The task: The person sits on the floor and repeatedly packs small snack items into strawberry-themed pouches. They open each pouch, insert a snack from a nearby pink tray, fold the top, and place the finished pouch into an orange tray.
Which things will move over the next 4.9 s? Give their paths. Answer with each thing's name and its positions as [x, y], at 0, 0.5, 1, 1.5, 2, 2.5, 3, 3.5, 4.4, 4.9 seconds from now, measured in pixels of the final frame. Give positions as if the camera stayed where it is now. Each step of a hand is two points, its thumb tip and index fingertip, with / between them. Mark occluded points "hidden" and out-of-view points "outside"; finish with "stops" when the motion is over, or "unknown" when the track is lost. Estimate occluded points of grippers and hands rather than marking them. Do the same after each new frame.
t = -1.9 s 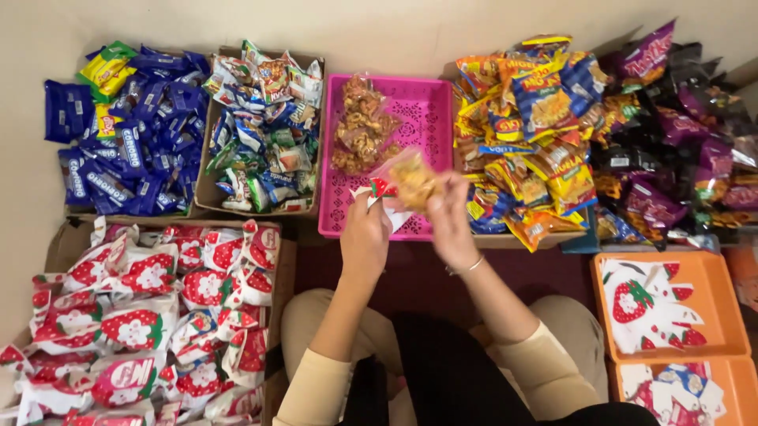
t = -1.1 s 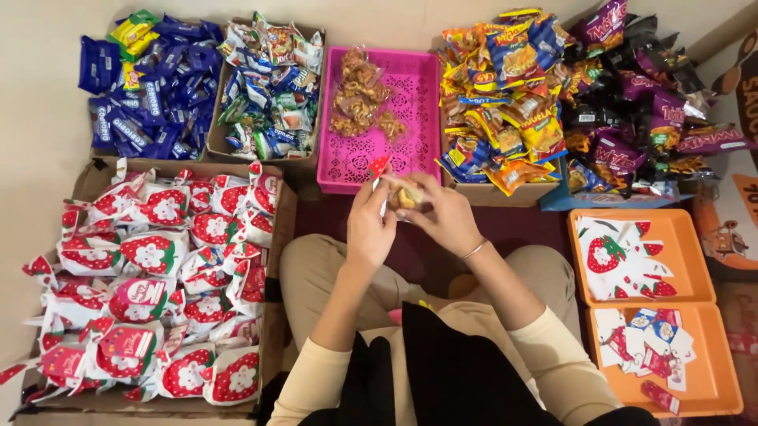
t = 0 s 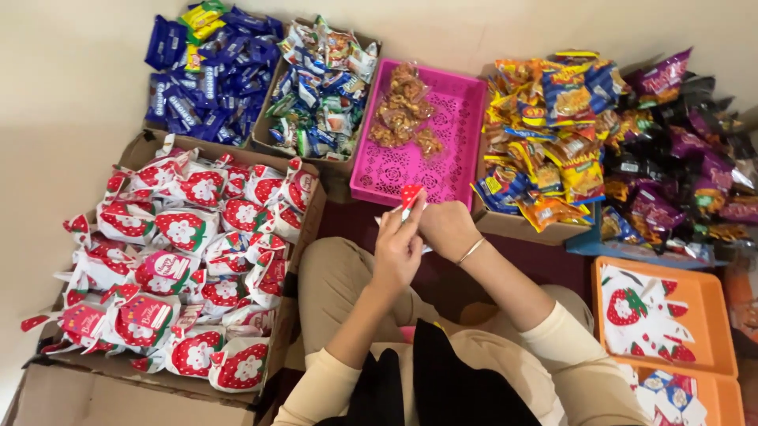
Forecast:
white strawberry-print pouch: [403, 219] [345, 178] [292, 140] [322, 148] [400, 189] [418, 237] [410, 256] [406, 252] [383, 252] [414, 256]
clear packet of golden snacks: [380, 200] [339, 173] [298, 147] [328, 154] hidden hidden hidden hidden hidden hidden
blue and white snack packet: hidden hidden hidden [355, 111] [413, 202] [421, 248] [416, 251] [412, 253] [386, 254] [408, 253]
left hand: [413, 230]/[427, 195] [356, 183]/[362, 151] [290, 158]/[270, 121] [322, 170]/[307, 127] [401, 207]/[399, 162] [407, 252]/[414, 211] [432, 275]/[443, 236] [390, 263]/[390, 225] [362, 255]/[364, 229] [392, 254]/[395, 219]
right hand: [428, 224]/[428, 225] [378, 200]/[378, 197] [315, 126]/[305, 106] [369, 119]/[382, 112] [422, 218]/[432, 206] [440, 258]/[431, 243] [442, 268]/[438, 268] [437, 246]/[428, 247] [411, 251]/[410, 256] [486, 224]/[483, 218]

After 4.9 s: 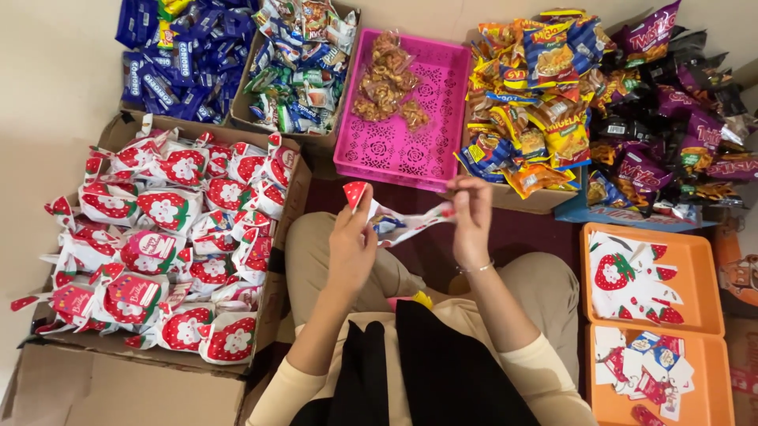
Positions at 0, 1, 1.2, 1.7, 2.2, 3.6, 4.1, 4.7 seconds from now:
white strawberry-print pouch: [392, 226] [326, 230] [307, 217] [252, 145] [248, 147] [404, 206] [421, 224] [453, 245]
blue and white snack packet: [386, 224] hidden hidden [249, 147] [248, 148] hidden hidden hidden
dark blue cookie packet: hidden hidden hidden hidden [228, 89] [399, 202] [423, 225] [447, 232]
left hand: [373, 226]/[372, 189] [345, 217]/[339, 186] [311, 207]/[309, 180] [224, 148]/[224, 133] [224, 161]/[231, 156] [391, 203]/[383, 180] [408, 216]/[417, 199] [454, 247]/[443, 221]
right hand: [462, 190]/[460, 184] [352, 247]/[359, 242] [342, 235]/[344, 231] [251, 109]/[252, 106] [257, 96]/[242, 85] [415, 215]/[412, 213] [436, 229]/[454, 216] [451, 241]/[457, 218]

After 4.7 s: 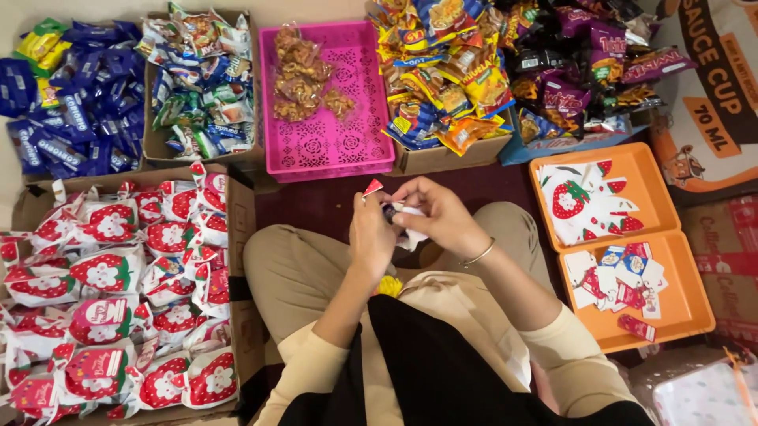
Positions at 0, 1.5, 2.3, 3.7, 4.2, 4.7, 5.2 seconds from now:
white strawberry-print pouch: [402, 224] [460, 244] [525, 259] [518, 240] [464, 224] [395, 233] [416, 235]
dark blue cookie packet: [391, 213] [467, 236] hidden [508, 250] [460, 242] hidden hidden
small blue gift tag: hidden hidden hidden [721, 258] [514, 204] [437, 190] [431, 214]
left hand: [406, 225]/[388, 202] [421, 260]/[439, 198] [538, 255]/[516, 236] [525, 237]/[514, 231] [476, 226]/[461, 204] [424, 229]/[424, 207] [431, 215]/[415, 216]
right hand: [395, 221]/[395, 197] [539, 207]/[512, 212] [602, 305]/[610, 293] [744, 247]/[749, 249] [534, 215]/[537, 193] [432, 208]/[436, 175] [427, 204]/[432, 197]

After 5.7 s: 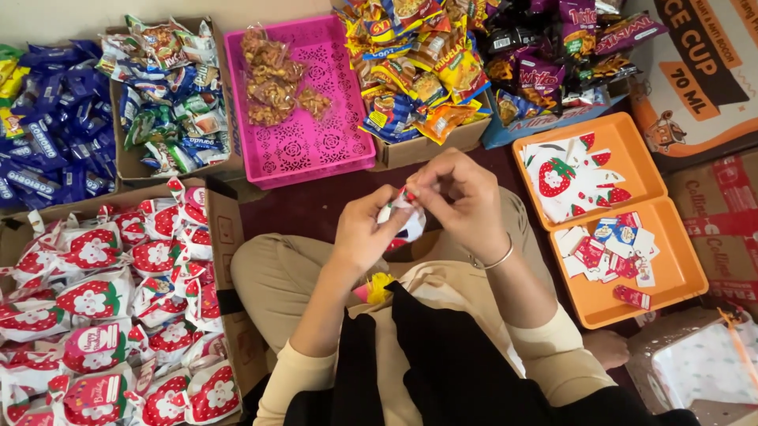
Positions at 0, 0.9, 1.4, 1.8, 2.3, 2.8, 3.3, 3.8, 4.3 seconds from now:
white strawberry-print pouch: [402, 222] [379, 210] [386, 214] [377, 226] [380, 226] [381, 243] [373, 241] [373, 237] [379, 239]
small blue gift tag: [410, 198] [416, 216] hidden hidden hidden hidden hidden hidden hidden
left hand: [409, 212]/[403, 212] [356, 166]/[367, 180] [387, 184]/[391, 193] [342, 194]/[361, 172] [352, 202]/[330, 174] [367, 207]/[368, 188] [323, 181]/[337, 184] [357, 184]/[367, 196] [350, 184]/[355, 189]
right hand: [412, 185]/[421, 183] [414, 224]/[420, 223] [458, 210]/[402, 172] [415, 181]/[389, 184] [402, 197]/[394, 201] [375, 215]/[370, 221] [394, 191]/[369, 184] [376, 216]/[380, 218] [368, 223]/[370, 204]

